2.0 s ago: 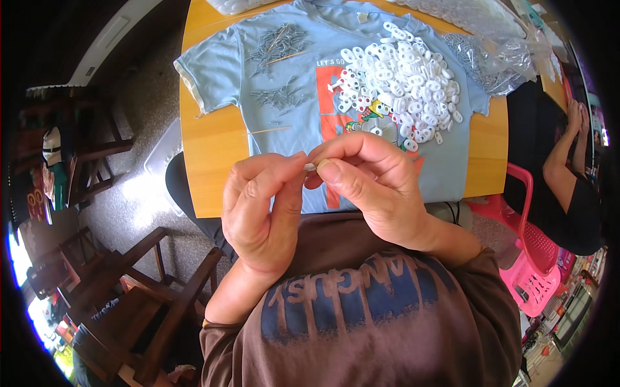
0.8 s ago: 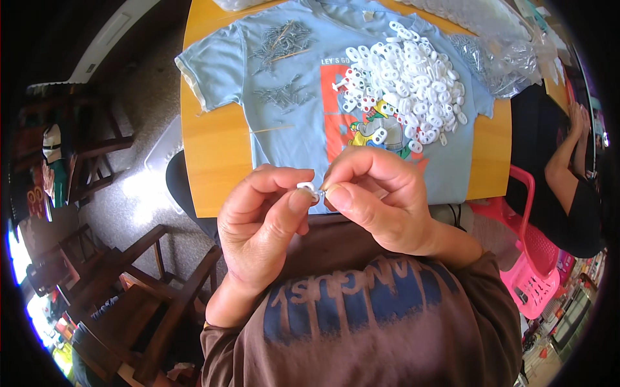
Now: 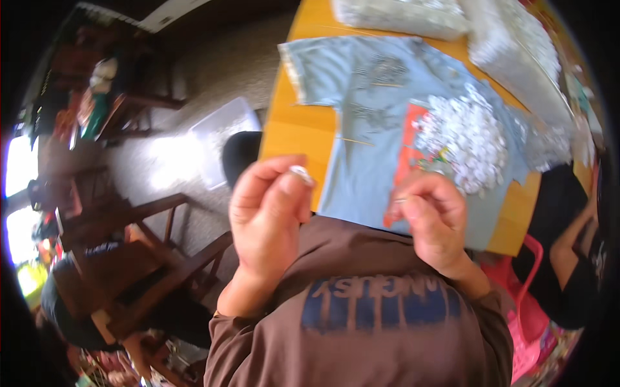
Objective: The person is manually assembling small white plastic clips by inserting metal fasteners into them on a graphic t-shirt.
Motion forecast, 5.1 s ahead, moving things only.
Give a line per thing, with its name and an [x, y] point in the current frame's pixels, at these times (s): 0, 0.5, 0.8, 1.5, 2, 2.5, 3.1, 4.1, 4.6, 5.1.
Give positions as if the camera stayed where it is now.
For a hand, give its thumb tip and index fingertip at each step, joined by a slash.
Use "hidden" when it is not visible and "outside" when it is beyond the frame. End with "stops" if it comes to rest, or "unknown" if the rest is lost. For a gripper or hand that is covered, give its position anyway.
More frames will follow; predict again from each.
white plastic clip piece: [301, 175] [398, 204] [392, 201] [390, 198] [389, 204] [375, 196] [344, 171] [394, 187] [400, 193] [396, 187]
small metal pin: [400, 200] [408, 206] [403, 207] [401, 200] [398, 203] [382, 198] [348, 172] [402, 185] [406, 190] [401, 183]
white oval plastic clip cap: [439, 177] [439, 177] [439, 177] [439, 177] [439, 177] [439, 177] [437, 178] [423, 184] [422, 173] [411, 182]
left hand: [282, 178]/[287, 156] [390, 210]/[396, 189] [387, 209]/[392, 189] [384, 205]/[390, 189] [381, 213]/[394, 191] [365, 198]/[374, 183] [337, 170]/[343, 160] [385, 190]/[394, 169] [395, 200]/[394, 176] [392, 194]/[391, 174]
right hand: [407, 200]/[404, 196] [419, 207]/[412, 203] [413, 211]/[407, 206] [411, 204]/[410, 200] [405, 207]/[408, 203] [393, 213]/[402, 189] [440, 191]/[445, 176] [434, 182]/[421, 171] [440, 170]/[423, 162] [423, 187]/[404, 171]

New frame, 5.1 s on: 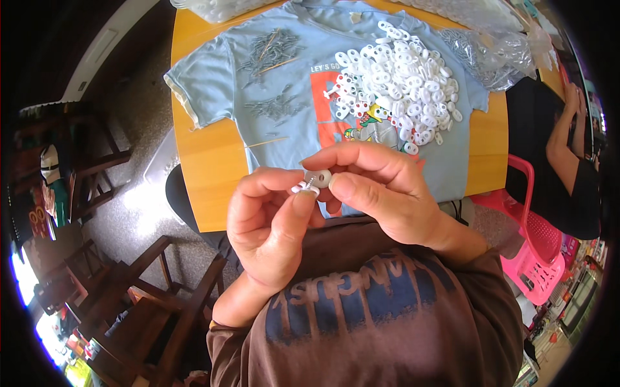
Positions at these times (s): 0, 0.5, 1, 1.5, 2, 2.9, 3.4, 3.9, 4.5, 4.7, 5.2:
white plastic clip piece: [305, 190] [310, 194] [318, 194] [318, 190] [320, 193] [330, 196] [337, 203] [329, 190] [308, 179] [308, 205] [311, 218]
small metal pin: [310, 182] [317, 187] [325, 188] [323, 185] hidden hidden hidden hidden hidden hidden hidden
white oval plastic clip cap: [319, 178] [331, 165] [329, 174] [326, 176] [326, 181] [331, 183] [337, 191] [330, 185] [306, 170] [305, 197] [308, 211]
left hand: [304, 199]/[293, 178] [307, 200]/[302, 180] [318, 204]/[310, 184] [320, 198]/[307, 179] [317, 202]/[301, 161] [320, 214]/[309, 160] [323, 224]/[314, 173] [317, 207]/[310, 179] [296, 192]/[294, 161] [292, 218]/[290, 180] [295, 232]/[296, 193]
right hand: [337, 179]/[309, 166] [341, 163]/[323, 153] [338, 175]/[322, 163] [334, 182]/[325, 157] [340, 191]/[322, 169] [342, 206]/[324, 168] [338, 215]/[331, 179] [339, 196]/[328, 169] [313, 196]/[304, 155] [309, 217]/[297, 180] [315, 225]/[299, 193]

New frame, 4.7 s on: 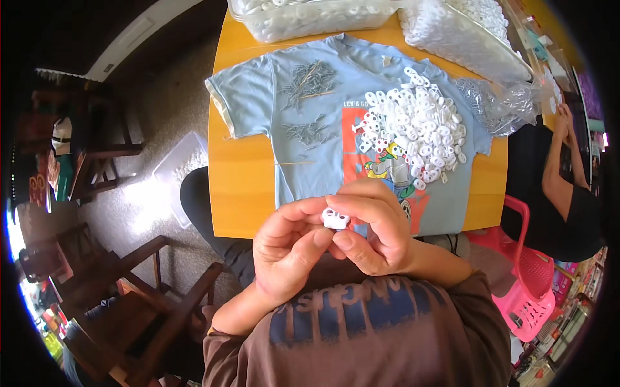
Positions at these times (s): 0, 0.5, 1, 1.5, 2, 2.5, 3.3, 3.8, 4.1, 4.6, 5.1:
white plastic clip piece: [335, 223] [337, 234] [344, 234] [201, 203] hidden hidden hidden hidden hidden hidden hidden
white oval plastic clip cap: [335, 215] [336, 227] [345, 231] [201, 200] hidden hidden hidden hidden hidden hidden hidden
white plastic clip piece: hidden hidden hidden hidden hidden hidden hidden hidden hidden [388, 168] [376, 207]
left hand: [318, 232]/[322, 199] [320, 245]/[325, 211] [330, 247]/[333, 222] [192, 211]/[193, 194] [166, 210]/[157, 206] [353, 177]/[365, 159] [379, 148]/[389, 133] [370, 154]/[379, 144] [378, 150]/[384, 141] [375, 163]/[383, 156] [366, 216]/[370, 205]
right hand: [334, 233]/[332, 200] [339, 240]/[333, 211] [351, 244]/[344, 217] [330, 235]/[324, 202] [300, 275]/[286, 267] [326, 291]/[320, 284] [331, 286]/[325, 277] [327, 282]/[323, 274] [329, 281]/[324, 272] [378, 242]/[379, 233] [382, 217]/[387, 197]

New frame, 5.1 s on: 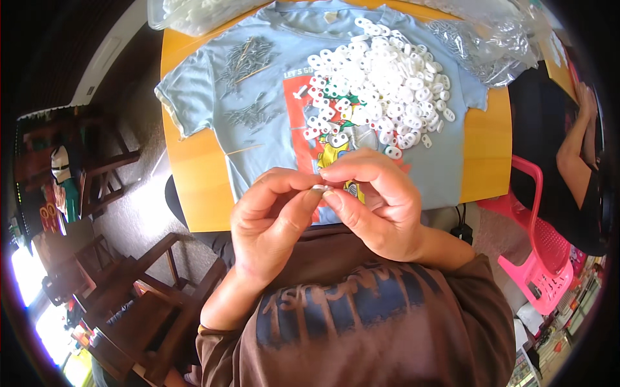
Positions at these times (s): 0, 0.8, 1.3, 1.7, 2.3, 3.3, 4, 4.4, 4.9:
white plastic clip piece: [321, 188] [276, 217] [273, 211] [269, 212] [249, 211] [249, 212] [254, 211] stops
small metal pin: hidden hidden [260, 131] [257, 136] [250, 217] [251, 215] [257, 213] stops
left hand: [314, 199]/[315, 186] [273, 222]/[277, 209] [270, 215]/[272, 202] [266, 216]/[270, 204] [242, 217]/[240, 198] [244, 219]/[241, 206] [255, 223]/[248, 207] [252, 221]/[246, 205] [259, 223]/[246, 208]
right hand: [330, 199]/[327, 176] [294, 219]/[275, 217] [265, 132]/[269, 123] [265, 132]/[270, 128] [264, 220]/[262, 206] [265, 216]/[265, 209] [273, 216]/[268, 211] [268, 214]/[263, 203] [261, 215]/[265, 207]

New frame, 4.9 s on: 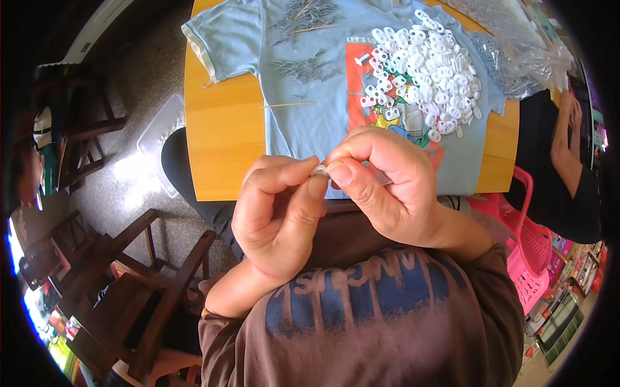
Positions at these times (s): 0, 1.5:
white plastic clip piece: [320, 170] [324, 155]
small metal pin: [326, 169] [332, 154]
left hand: [321, 185]/[310, 166] [321, 162]/[314, 149]
right hand: [336, 173]/[336, 166] [432, 148]/[441, 138]

